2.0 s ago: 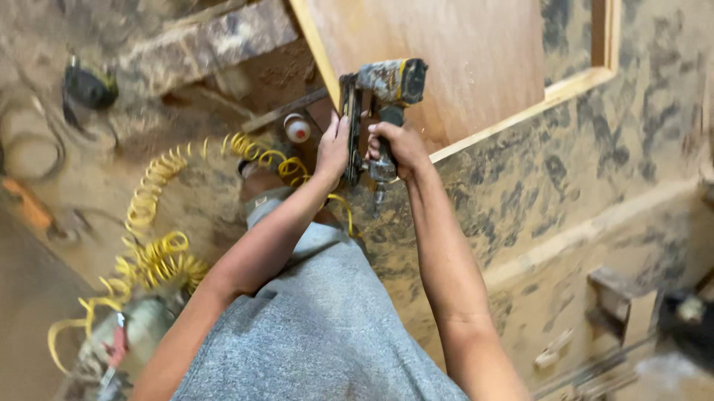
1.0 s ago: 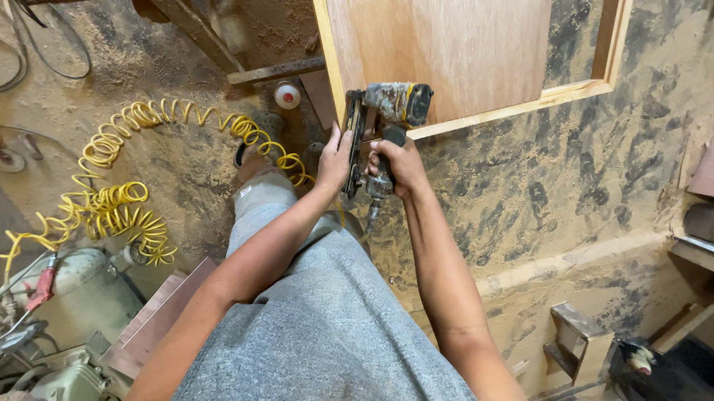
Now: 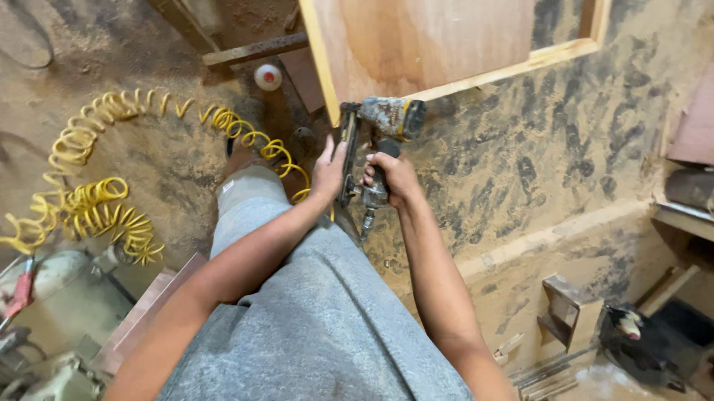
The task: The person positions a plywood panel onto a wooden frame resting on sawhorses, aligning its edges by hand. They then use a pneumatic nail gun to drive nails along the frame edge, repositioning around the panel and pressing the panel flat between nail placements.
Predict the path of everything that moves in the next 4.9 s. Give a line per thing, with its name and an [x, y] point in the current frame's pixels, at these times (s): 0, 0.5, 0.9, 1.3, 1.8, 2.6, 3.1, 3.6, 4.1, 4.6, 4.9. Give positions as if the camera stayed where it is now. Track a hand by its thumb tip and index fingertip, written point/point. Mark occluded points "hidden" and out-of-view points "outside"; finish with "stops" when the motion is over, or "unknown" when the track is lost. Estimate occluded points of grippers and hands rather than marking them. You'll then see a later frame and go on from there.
pneumatic nail gun: [378, 139] [371, 134] [349, 124] [418, 163] [507, 103] [527, 57] [477, 16] [494, 6] outside outside outside
yellow coiled air hose: [103, 111] [103, 111] [103, 111] [95, 93] [174, 100] [313, 120] [371, 88] [394, 79] [424, 73] [427, 74] [413, 66]
left hand: [346, 136]/[335, 126] [302, 130]/[304, 125] [209, 123]/[212, 120] [186, 116]/[189, 116] [386, 154]/[375, 139] [454, 117]/[437, 105] [478, 45]/[445, 57] [500, 41]/[465, 55] [528, 38]/[497, 48] [556, 32]/[533, 32] [507, 59]/[480, 61]
right hand: [368, 153]/[366, 154] [356, 134]/[351, 129] [328, 123]/[328, 114] [411, 156]/[408, 150] [504, 123]/[502, 123] [534, 77]/[533, 78] [506, 41]/[506, 43] [525, 22]/[518, 27] [555, 12]/[548, 10] outside outside

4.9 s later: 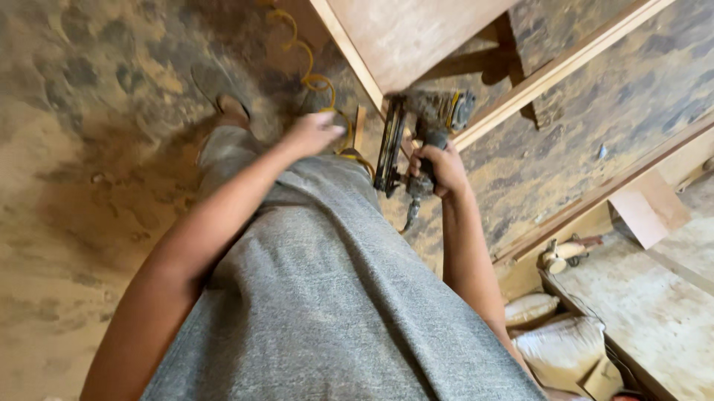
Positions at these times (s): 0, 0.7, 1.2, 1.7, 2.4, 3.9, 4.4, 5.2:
pneumatic nail gun: [423, 129] [361, 36] outside outside hidden hidden hidden outside
yellow coiled air hose: [307, 67] outside outside hidden outside hidden hidden hidden
left hand: [342, 130]/[333, 112] [115, 23]/[115, 32] outside outside unknown
right hand: [419, 151]/[416, 145] [340, 47]/[338, 54] outside outside unknown

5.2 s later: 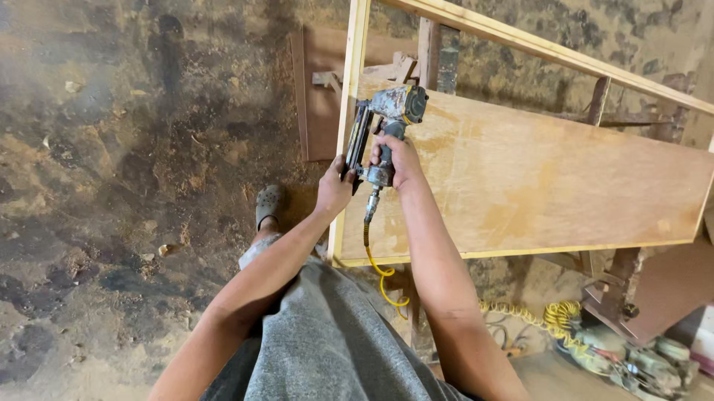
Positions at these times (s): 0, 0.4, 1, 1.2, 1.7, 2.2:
pneumatic nail gun: [386, 125] [385, 148] [376, 205] [371, 226] [364, 258] [360, 270]
yellow coiled air hose: [502, 310] [491, 301] [482, 328] [481, 341] [477, 362] [483, 363]
left hand: [355, 166]/[343, 148] [354, 187]/[339, 168] [347, 240]/[332, 221] [342, 259]/[329, 240] [338, 289]/[318, 267] [332, 305]/[317, 282]
right hand: [374, 132]/[371, 130] [377, 159]/[371, 152] [372, 219]/[368, 212] [366, 240]/[361, 232] [359, 275]/[354, 264] [354, 289]/[350, 279]

